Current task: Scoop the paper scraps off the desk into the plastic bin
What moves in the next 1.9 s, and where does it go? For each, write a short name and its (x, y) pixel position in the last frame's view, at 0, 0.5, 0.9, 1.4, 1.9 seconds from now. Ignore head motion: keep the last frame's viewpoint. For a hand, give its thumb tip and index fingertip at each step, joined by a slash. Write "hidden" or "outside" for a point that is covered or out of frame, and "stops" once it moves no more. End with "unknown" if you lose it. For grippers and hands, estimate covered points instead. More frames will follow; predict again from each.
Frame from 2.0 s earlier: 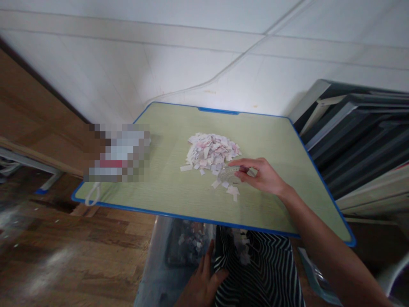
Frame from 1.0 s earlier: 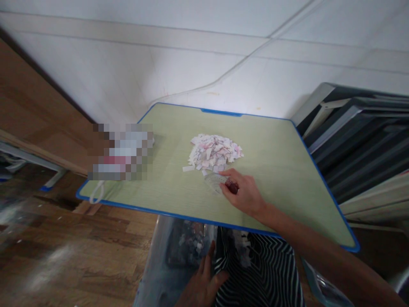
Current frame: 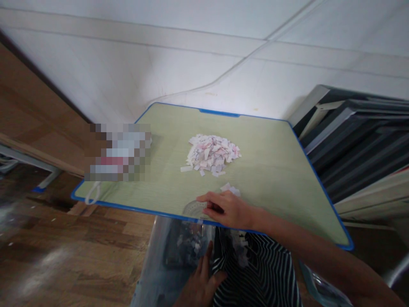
clear plastic protractor: (196, 210) (215, 182) (236, 173) (250, 211) (259, 226)
small bunch of white paper scraps: (231, 189) (231, 189) (231, 189) (256, 226) hidden
left hand: (219, 298)/(226, 273) (215, 290)/(225, 273) (215, 285)/(223, 274) (211, 287)/(223, 274) (215, 291)/(223, 274)
right hand: (203, 211)/(195, 204) (224, 180)/(216, 174) (241, 175)/(238, 167) (253, 210)/(260, 201) (264, 239)/(263, 220)

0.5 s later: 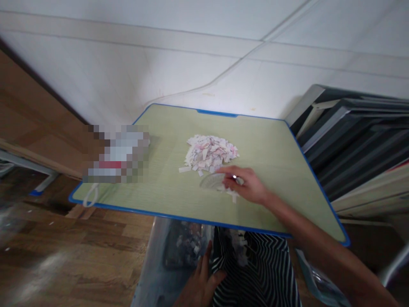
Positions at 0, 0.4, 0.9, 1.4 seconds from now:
clear plastic protractor: (213, 182) (234, 172) (248, 210) (257, 224)
small bunch of white paper scraps: (230, 192) (230, 192) (250, 224) hidden
right hand: (223, 180)/(214, 174) (239, 174)/(236, 166) (251, 209)/(258, 200) (262, 238)/(261, 219)

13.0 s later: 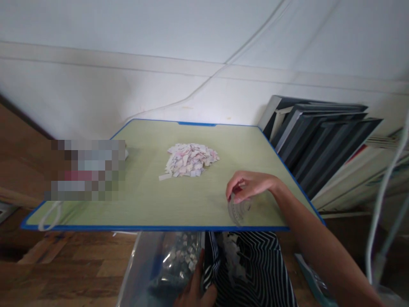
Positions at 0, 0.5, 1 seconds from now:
clear plastic protractor: (239, 209) (225, 180) (228, 171)
right hand: (232, 204)/(228, 203) (223, 176)/(223, 174) (227, 165)/(225, 165)

